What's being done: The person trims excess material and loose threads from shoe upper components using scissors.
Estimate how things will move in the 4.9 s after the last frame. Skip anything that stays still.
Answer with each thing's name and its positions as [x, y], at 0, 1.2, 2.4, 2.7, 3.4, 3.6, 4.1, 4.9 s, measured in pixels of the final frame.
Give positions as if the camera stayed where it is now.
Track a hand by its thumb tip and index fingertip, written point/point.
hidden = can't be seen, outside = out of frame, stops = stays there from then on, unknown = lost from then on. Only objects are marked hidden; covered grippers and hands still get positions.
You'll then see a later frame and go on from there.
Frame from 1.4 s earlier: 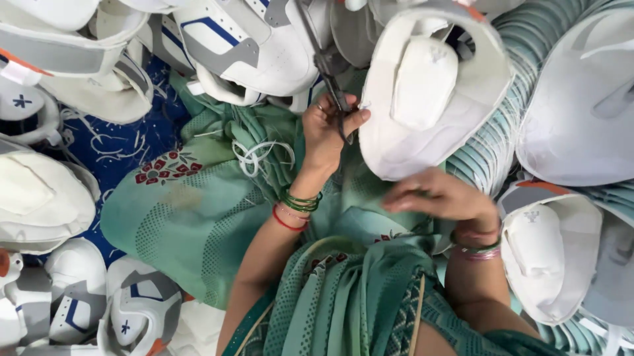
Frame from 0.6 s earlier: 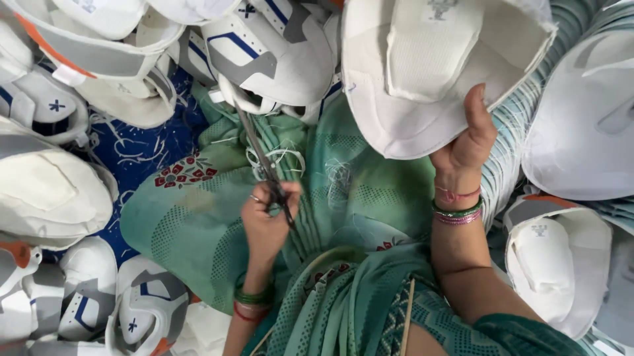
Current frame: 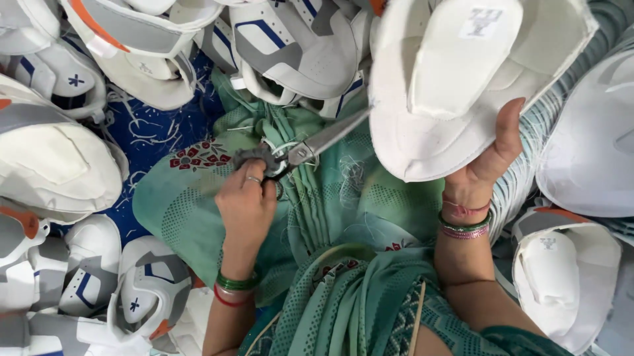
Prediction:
large metal scissors: [300, 153] [314, 155] [229, 132] [167, 160] [178, 182] [304, 169] [354, 46] [328, 126]
white shoe upper with grey, blue and orange trim: [466, 79] [466, 99] [359, 150] [310, 170] hidden hidden hidden hidden
white shoe upper with grey, blue and orange trim: hidden hidden hidden outside outside outside outside [427, 108]
left hand: [267, 180]/[262, 163] [302, 182]/[300, 160] [307, 181]/[284, 161] [259, 181]/[233, 170] [236, 196]/[230, 180] [324, 202]/[318, 180] [359, 118]/[350, 95] [336, 171]/[332, 152]
right hand: [521, 105]/[494, 65] [534, 103]/[467, 84] [417, 158]/[418, 124] [389, 166]/[379, 134] [335, 6]/outside [490, 93]/[468, 95] [490, 110]/[462, 123] [481, 161]/[474, 131]

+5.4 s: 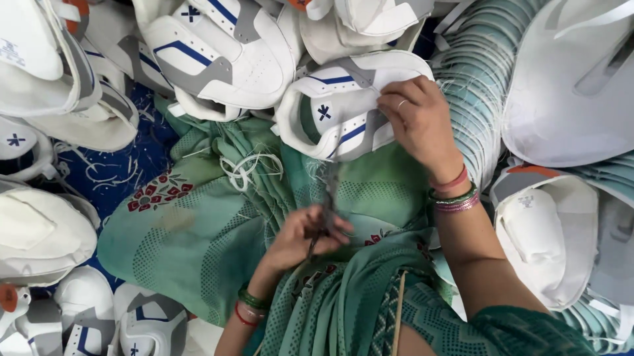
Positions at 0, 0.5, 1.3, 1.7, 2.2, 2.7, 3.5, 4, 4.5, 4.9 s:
large metal scissors: [328, 203] [363, 178] [349, 178] [358, 166] [361, 165] [354, 168] [328, 183] [337, 171] [336, 169] [279, 175]
white shoe upper with grey, blue and orange trim: [352, 107] [345, 104] [345, 108] [340, 108] [340, 110] [344, 110] [334, 134] [337, 134] [339, 129] [332, 126]
left hand: [332, 237]/[337, 220] [360, 232]/[367, 222] [361, 234]/[369, 215] [349, 224]/[365, 213] [352, 224]/[367, 212] [364, 228]/[373, 209] [326, 247]/[340, 228] [319, 228]/[343, 222] [357, 228]/[361, 214] [326, 221]/[319, 196]
right hand: [384, 111]/[380, 100] [386, 103]/[389, 100] [368, 98]/[373, 86] [378, 84]/[382, 84] [383, 83]/[384, 85] [397, 63]/[408, 38] [327, 109]/[315, 92] [360, 87]/[360, 83] [444, 50]/[476, 9] [319, 173]/[300, 152]

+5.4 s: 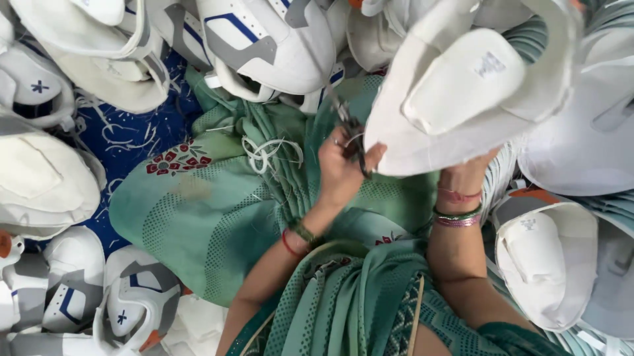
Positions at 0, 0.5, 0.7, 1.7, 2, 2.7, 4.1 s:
large metal scissors: [351, 133] [356, 113] [349, 123] [358, 126] [350, 129] [364, 138] [230, 91]
white shoe upper with grey, blue and orange trim: [466, 87] [465, 84] [468, 84] [463, 84] [478, 87] [458, 84] [424, 82]
left hand: [383, 147]/[367, 137] [380, 144]/[367, 133] [351, 160]/[346, 135] [312, 143]/[319, 129] [316, 159]/[316, 142] [324, 152]/[326, 138] [322, 123]/[300, 111]
right hand: [508, 112]/[488, 80] [423, 112]/[424, 105] [432, 99]/[432, 95] [442, 87]/[443, 90] [455, 127]/[453, 104] [444, 98]/[446, 98] [461, 129]/[431, 96]

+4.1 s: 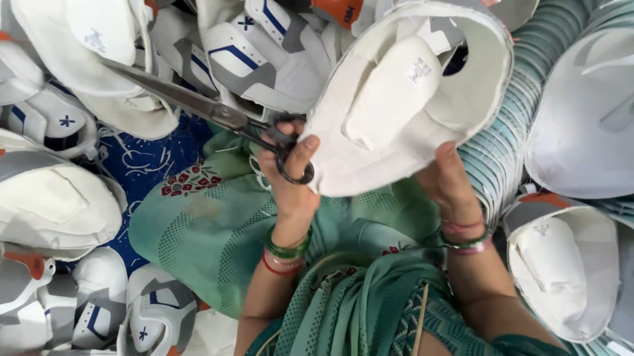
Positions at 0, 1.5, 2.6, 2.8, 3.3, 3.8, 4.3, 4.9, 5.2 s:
large metal scissors: [228, 117] [317, 181] [296, 163] [258, 165] [209, 148] [270, 170] [314, 186] [332, 175] [204, 162]
white shoe upper with grey, blue and orange trim: [406, 99] [424, 82] [398, 90] [379, 91] [325, 98] [383, 58] [386, 63] [368, 74] [347, 71]
left hand: [313, 141]/[293, 131] [288, 204]/[277, 176] [254, 190]/[253, 175] [286, 187]/[268, 165] [293, 164]/[273, 174] [276, 203]/[260, 168] [299, 214]/[291, 194] [292, 206]/[290, 188] [277, 180]/[252, 161]
right hand: [446, 140]/[418, 111] [413, 109]/[430, 76] [391, 121]/[410, 80] [435, 100]/[400, 78] [423, 99]/[407, 69] [456, 60]/[444, 23] [478, 61]/[449, 39] [460, 76]/[435, 34] [452, 84]/[413, 35]

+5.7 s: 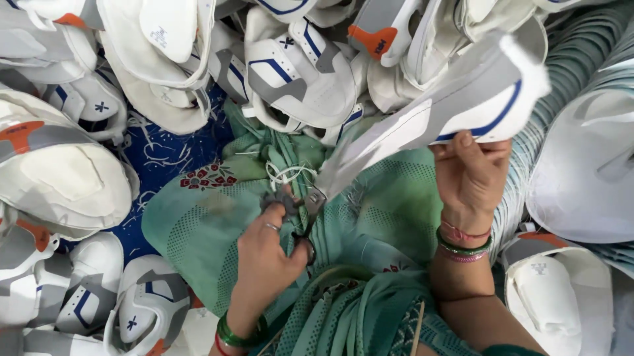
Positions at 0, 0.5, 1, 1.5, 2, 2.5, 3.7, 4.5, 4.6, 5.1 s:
large metal scissors: [315, 198] [335, 213] [322, 211] [321, 201] [283, 159] hidden [297, 146] [319, 159] [327, 160] [353, 174]
white shoe upper with grey, blue and orange trim: [446, 109] [456, 110] [449, 118] [426, 123] [387, 156] hidden hidden hidden hidden hidden
white shoe upper with grey, blue and orange trim: hidden hidden hidden hidden hidden hidden [387, 136] [496, 141] [454, 155] [434, 151]
left hand: [301, 238]/[286, 203] [308, 265]/[315, 232] [306, 261]/[314, 232] [321, 245]/[325, 232] [343, 203]/[330, 188] outside [297, 180]/[310, 180] [337, 214]/[338, 191] [343, 214]/[345, 190] [350, 216]/[352, 195]
right hand: [464, 134]/[473, 117] [465, 150]/[469, 140] [446, 154]/[449, 142] [423, 154]/[424, 151] [427, 133]/[414, 123] [348, 138]/[343, 133] [446, 142]/[415, 126] [522, 179]/[529, 159] [481, 191]/[470, 172] [467, 134]/[503, 112]

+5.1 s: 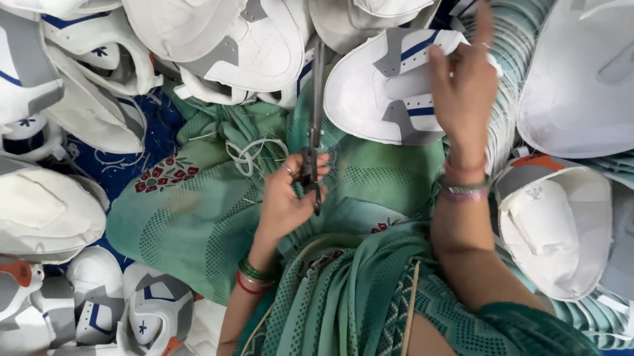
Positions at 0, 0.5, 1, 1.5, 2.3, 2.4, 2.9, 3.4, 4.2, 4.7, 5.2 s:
large metal scissors: [314, 138] [293, 146] [295, 149] [312, 153] [341, 137] [334, 138] [351, 131] [350, 135] [310, 134] [313, 134] [341, 127]
white shoe upper with grey, blue and orange trim: [401, 87] [396, 54] [376, 113] [398, 82] [398, 82] [398, 82] [398, 81] [397, 82] [399, 81] [398, 78] [428, 75]
left hand: [322, 186]/[319, 163] [314, 188]/[308, 168] [307, 187]/[301, 170] [286, 180]/[279, 156] [299, 155]/[302, 140] [296, 159]/[299, 142] [311, 147]/[312, 131] [307, 149]/[309, 131] [297, 166]/[293, 146] [295, 167]/[287, 148] [379, 172]/[348, 130]
right hand: [437, 55]/[476, 14] [379, 113]/[365, 91] [357, 143]/[335, 130] [426, 107]/[421, 95] [435, 110]/[436, 111] [486, 88]/[487, 90] [425, 114]/[429, 112] [435, 106]/[435, 106] [454, 82]/[454, 75] [406, 99]/[410, 94] [518, 84]/[470, 70]

